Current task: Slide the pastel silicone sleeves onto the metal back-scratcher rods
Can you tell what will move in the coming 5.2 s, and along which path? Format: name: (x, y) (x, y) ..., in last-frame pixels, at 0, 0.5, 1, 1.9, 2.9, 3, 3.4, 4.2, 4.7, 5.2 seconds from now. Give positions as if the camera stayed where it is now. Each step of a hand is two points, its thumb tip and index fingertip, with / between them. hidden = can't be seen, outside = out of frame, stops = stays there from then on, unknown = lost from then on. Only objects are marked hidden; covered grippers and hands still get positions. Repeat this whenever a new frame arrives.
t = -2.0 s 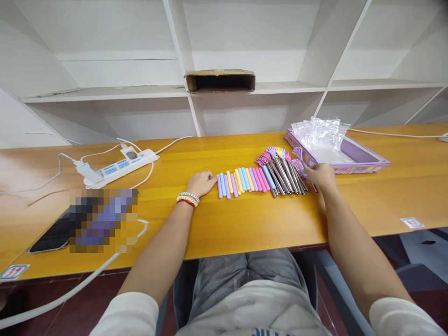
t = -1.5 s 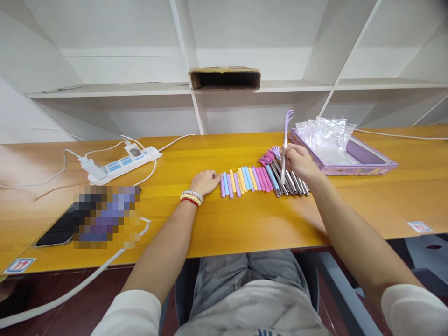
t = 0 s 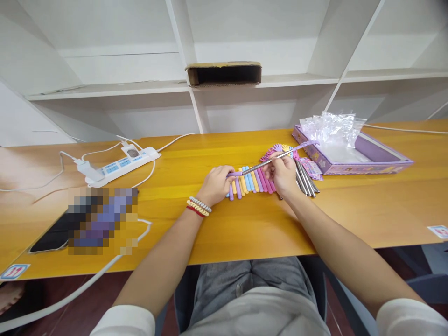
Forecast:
metal back-scratcher rod with purple claw: (277, 157) (278, 158) (275, 163) (266, 164) (253, 172) (254, 173) (256, 171) (275, 167) (258, 172) (255, 180)
purple silicone sleeve: (233, 175) (230, 172) (227, 174) (228, 177) (231, 178) (232, 179) (236, 177) (247, 182) (230, 176) (231, 180)
left hand: (233, 177)/(234, 174) (231, 174)/(233, 171) (232, 176)/(236, 178) (237, 176)/(236, 186) (235, 180)/(229, 182) (236, 180)/(229, 181) (238, 178)/(231, 182) (250, 185)/(248, 189) (235, 178)/(233, 178) (235, 184)/(232, 182)
right hand: (270, 156)/(272, 159) (267, 159)/(269, 163) (266, 165)/(268, 166) (280, 152)/(280, 155) (260, 169)/(264, 170) (259, 169)/(263, 170) (259, 167)/(264, 169) (302, 141)/(286, 154) (272, 158)/(267, 165) (259, 183)/(260, 189)

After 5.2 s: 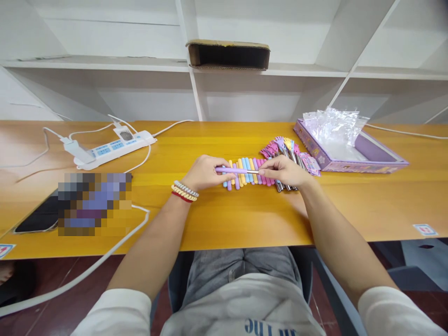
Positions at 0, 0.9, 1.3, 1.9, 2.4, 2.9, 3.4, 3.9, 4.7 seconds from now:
metal back-scratcher rod with purple claw: (255, 172) (252, 174) (253, 175) (256, 169) (207, 151) (199, 153) stops
purple silicone sleeve: (230, 170) (231, 173) (231, 174) (238, 169) (201, 159) (197, 160) stops
left hand: (234, 174)/(231, 172) (235, 177)/(237, 178) (236, 178)/(238, 181) (235, 170)/(238, 166) (201, 161)/(197, 166) (198, 163)/(193, 166) (199, 162)/(192, 162) (201, 160)/(193, 157) (199, 162)/(193, 165)
right hand: (259, 174)/(259, 180) (255, 177)/(260, 185) (255, 177)/(261, 186) (266, 167)/(263, 163) (265, 156)/(264, 152) (277, 148)/(275, 151) (305, 130)/(301, 144) (296, 147)/(297, 158) (295, 149)/(296, 158)

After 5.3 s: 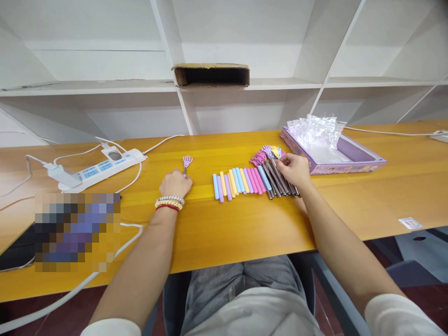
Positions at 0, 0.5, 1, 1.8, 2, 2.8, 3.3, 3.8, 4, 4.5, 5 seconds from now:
purple silicone sleeve: (185, 176) (180, 186) stops
metal back-scratcher rod with purple claw: hidden (279, 165) (281, 157) (278, 157) (276, 157) (274, 159) (271, 161) (275, 161) (272, 164) (273, 165) (268, 169)
purple silicone sleeve: (221, 189) (221, 189) (221, 189) (221, 189) (220, 190) (217, 194) (216, 192) (222, 177) (226, 181) (227, 180) (226, 185)
left hand: (187, 177)/(181, 176) (215, 180)/(213, 181) (215, 180)/(211, 188) (216, 180)/(213, 182) (218, 184)/(216, 183) (219, 184)/(217, 182) (215, 178)/(215, 175) (228, 178)/(228, 175) (232, 182)/(233, 177) (231, 182)/(232, 177) (234, 185)/(236, 182)
right hand: (277, 161)/(279, 165) (273, 165)/(276, 168) (281, 156)/(281, 163) (278, 155)/(278, 161) (276, 155)/(275, 161) (274, 156)/(272, 164) (271, 157)/(271, 163) (271, 161)/(275, 161) (269, 165)/(273, 164) (268, 167)/(272, 164) (262, 172)/(264, 169)

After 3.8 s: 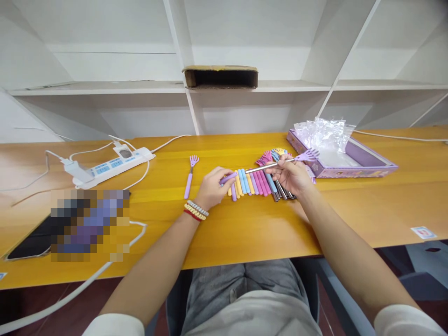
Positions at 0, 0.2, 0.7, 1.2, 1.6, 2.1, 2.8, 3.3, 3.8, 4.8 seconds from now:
metal back-scratcher rod with purple claw: (281, 163) (279, 166) (279, 167) (274, 171) (259, 173) (257, 174) (255, 178) (255, 177) (257, 182) (256, 187)
purple silicone sleeve: (228, 177) (232, 181) (233, 181) (232, 185) (223, 180) (220, 179) (226, 183) (221, 174) (223, 185) (235, 189)
left hand: (234, 179)/(234, 175) (238, 183)/(239, 177) (237, 183)/(238, 177) (240, 186)/(241, 183) (230, 181)/(230, 176) (226, 182)/(221, 182) (234, 185)/(231, 184) (220, 174)/(221, 170) (229, 192)/(229, 185) (239, 192)/(242, 192)
right hand: (278, 162)/(282, 162) (275, 167)/(279, 166) (274, 169)/(279, 166) (269, 173)/(270, 171) (281, 162)/(279, 163) (271, 172)/(271, 173) (262, 178)/(262, 178) (265, 175)/(265, 176) (267, 180)/(271, 181) (260, 187)/(266, 188)

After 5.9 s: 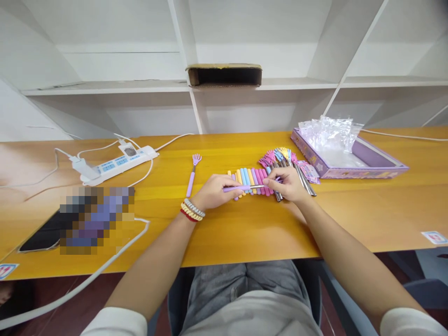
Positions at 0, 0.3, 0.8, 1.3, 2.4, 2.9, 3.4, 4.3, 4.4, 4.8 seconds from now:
metal back-scratcher rod with purple claw: (257, 187) (254, 175) (182, 155) (184, 167) (187, 162) (186, 168) stops
purple silicone sleeve: (237, 189) (234, 178) (178, 165) (182, 172) hidden (183, 184) stops
light blue silicone sleeve: (218, 195) (218, 195) (218, 195) (218, 195) (218, 195) (222, 188) (223, 182) (224, 181) (224, 181) (223, 187)
metal back-scratcher rod with pink claw: hidden hidden hidden hidden hidden hidden hidden (286, 173) (286, 173) (283, 162)
left hand: (242, 192)/(245, 193) (231, 179)/(236, 179) (181, 165)/(179, 166) (183, 173)/(179, 177) (210, 171)/(206, 166) (226, 185)/(225, 182) (225, 183)/(222, 180) (226, 183)/(223, 180) (226, 183)/(224, 180) (225, 179)/(224, 176)
right hand: (261, 184)/(267, 188) (273, 162)/(267, 167) (278, 158)/(268, 163) (273, 163)/(268, 173) (275, 163)/(275, 172) (284, 160)/(283, 165) (282, 169)/(279, 170) (278, 169)/(280, 174) (279, 169)/(280, 174) (282, 160)/(282, 168)

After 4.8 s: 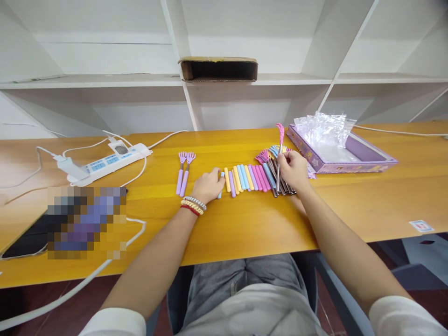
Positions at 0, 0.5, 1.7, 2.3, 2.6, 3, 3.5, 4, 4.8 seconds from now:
metal back-scratcher rod with pink claw: (280, 158) (274, 157) (256, 167) (264, 160) (239, 179) (287, 156) (285, 156) (283, 157) (263, 163)
pink silicone sleeve: (266, 177) (266, 177) (266, 177) (259, 172) (242, 184) (233, 170) (239, 174) (239, 179) (229, 176)
left hand: (222, 177)/(221, 173) (224, 178)/(224, 174) (229, 178)/(226, 178) (227, 173)/(223, 173) (244, 179)/(241, 188) (236, 173)/(237, 171) (238, 178)/(241, 173) (244, 181)/(244, 177) (236, 177)/(234, 179)
right hand: (279, 156)/(279, 164) (268, 161)/(275, 169) (262, 197)/(256, 172) (256, 194)/(263, 169) (239, 208)/(242, 179) (286, 149)/(272, 166) (280, 148)/(273, 161) (273, 154)/(268, 163) (289, 147)/(278, 155)

